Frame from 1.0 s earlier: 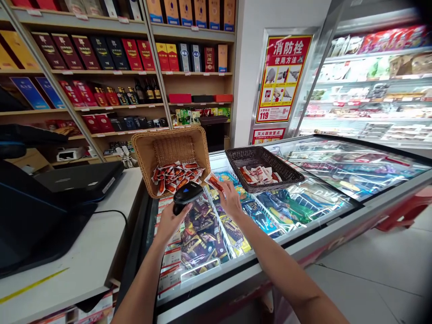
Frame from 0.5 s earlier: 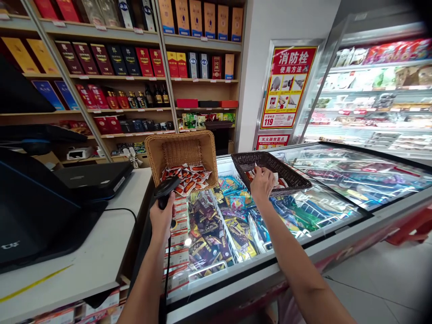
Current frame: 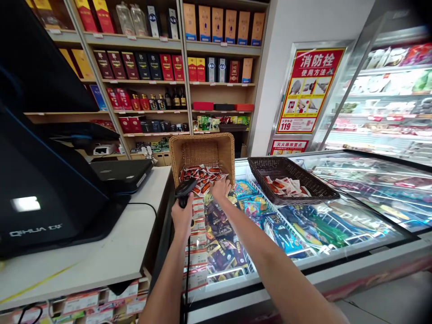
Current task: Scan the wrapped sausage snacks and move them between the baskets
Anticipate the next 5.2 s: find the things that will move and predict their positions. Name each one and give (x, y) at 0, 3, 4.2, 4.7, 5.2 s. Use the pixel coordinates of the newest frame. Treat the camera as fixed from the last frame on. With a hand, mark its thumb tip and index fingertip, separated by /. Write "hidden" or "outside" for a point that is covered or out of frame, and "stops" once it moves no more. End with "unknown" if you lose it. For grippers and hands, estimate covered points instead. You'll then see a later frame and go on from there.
black handheld barcode scanner: (185, 190) (216, 195) (181, 187) (195, 190) (210, 193)
wrapped sausage snack: hidden (240, 189) (287, 188) stops
left hand: (191, 194)/(190, 201) (220, 204)/(212, 212) (189, 191)/(186, 202) unknown
right hand: (214, 184)/(214, 187) (242, 185)/(245, 193) (231, 172)/(230, 171) (212, 174)/(213, 175) (247, 197)/(241, 198)

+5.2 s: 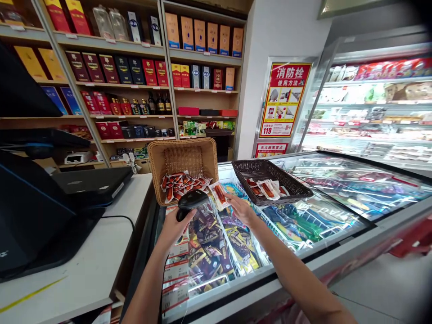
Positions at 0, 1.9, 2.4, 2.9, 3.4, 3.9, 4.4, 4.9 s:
black handheld barcode scanner: (191, 201) hidden hidden (208, 210) (192, 200) (195, 201) (158, 198) (165, 197)
wrapped sausage snack: (220, 194) (268, 190) (268, 190) (268, 190) (268, 190) (268, 190) hidden hidden
wrapped sausage snack: hidden hidden (209, 183) (232, 199) (229, 186) (229, 187) (267, 190) (267, 190)
right hand: (229, 203)/(224, 204) (178, 168)/(182, 167) (211, 171)/(213, 171) (234, 187)/(238, 186) (235, 187)/(237, 191) (235, 188)/(236, 191) (212, 181)/(212, 180) (205, 179)/(202, 181)

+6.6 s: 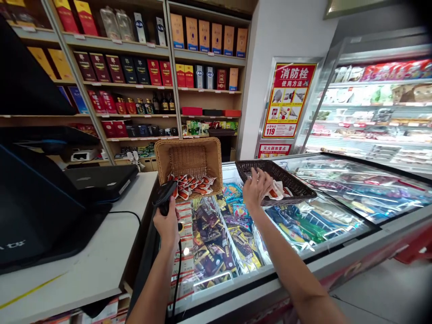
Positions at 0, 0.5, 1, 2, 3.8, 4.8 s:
black handheld barcode scanner: (165, 195) (161, 197) (174, 194) (199, 198) (182, 196) (206, 200)
wrapped sausage snack: hidden hidden (213, 181) (226, 187) (272, 189) (272, 189)
wrapped sausage snack: hidden hidden hidden hidden (208, 183) (231, 191)
left hand: (175, 196)/(173, 208) (171, 199)/(171, 209) (187, 197)/(183, 209) (206, 207)/(196, 217) (194, 202)/(189, 212) (212, 208)/(203, 219)
right hand: (249, 177)/(248, 170) (183, 175)/(185, 179) (224, 181)/(223, 187) (240, 192)/(238, 197) (218, 184)/(215, 186) (245, 195)/(241, 198)

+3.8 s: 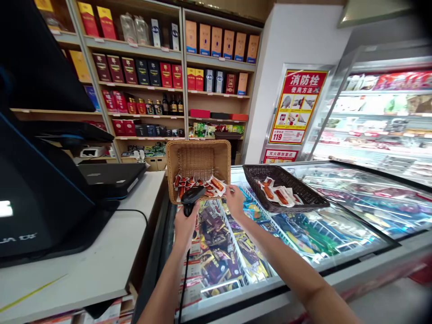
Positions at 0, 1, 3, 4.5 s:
black handheld barcode scanner: (192, 197) (216, 202) (217, 206) (222, 204)
wrapped sausage snack: (217, 185) (242, 194) hidden hidden
wrapped sausage snack: hidden hidden (248, 209) (252, 188)
left hand: (204, 203)/(198, 214) (223, 211)/(212, 222) (223, 217)/(209, 225) (231, 213)/(218, 224)
right hand: (228, 186)/(224, 189) (257, 199)/(251, 203) (253, 202)/(244, 194) (262, 193)/(261, 201)

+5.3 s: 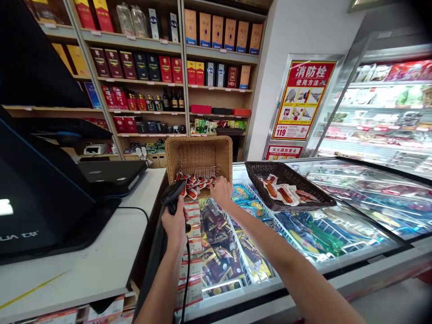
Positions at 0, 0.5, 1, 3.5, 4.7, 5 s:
black handheld barcode scanner: (173, 193) (184, 195) (212, 200) (183, 192) (210, 199) (195, 193)
wrapped sausage snack: hidden (218, 178) (237, 189) hidden hidden hidden
wrapped sausage snack: hidden hidden hidden (224, 191) (238, 188) (292, 180)
left hand: (184, 195)/(181, 207) (196, 198)/(192, 210) (218, 210)/(209, 219) (195, 197)/(190, 209) (218, 208)/(207, 217) (207, 200)/(195, 208)
right hand: (213, 184)/(213, 185) (226, 175)/(227, 182) (245, 196)/(246, 203) (234, 195)/(235, 201) (252, 191)/(250, 195) (301, 185)/(295, 187)

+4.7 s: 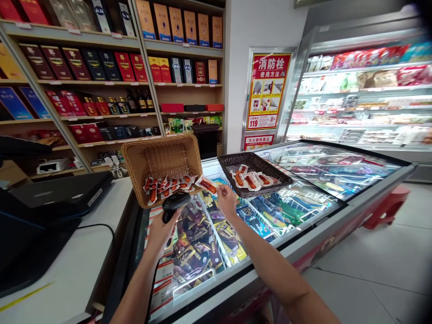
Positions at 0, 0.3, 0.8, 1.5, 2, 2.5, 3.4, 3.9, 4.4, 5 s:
black handheld barcode scanner: (175, 202) (158, 201) (108, 214) (135, 204) (178, 203) (180, 202) (120, 212) (131, 210) (155, 207) (182, 203)
wrapped sausage snack: (208, 186) (255, 170) (260, 179) (260, 179) (260, 179) (260, 179) hidden hidden hidden hidden
wrapped sausage snack: hidden hidden hidden (187, 196) (213, 189) (212, 189) hidden hidden hidden hidden
wrapped sausage snack: hidden hidden hidden hidden hidden hidden hidden hidden (192, 189) (213, 188)
left hand: (183, 210)/(174, 221) (170, 205)/(161, 215) (123, 207)/(124, 220) (150, 204)/(147, 216) (187, 211)/(178, 221) (188, 212)/(178, 223) (134, 207)/(136, 219) (141, 209)/(145, 222) unknown
right hand: (219, 187)/(218, 191) (261, 174)/(257, 177) (180, 198)/(182, 200) (197, 195)/(198, 199) (225, 188)/(225, 193) (224, 190)/(223, 193) (200, 180)/(198, 178) (170, 184)/(169, 187) (202, 190)/(194, 188) (222, 191)/(218, 189)

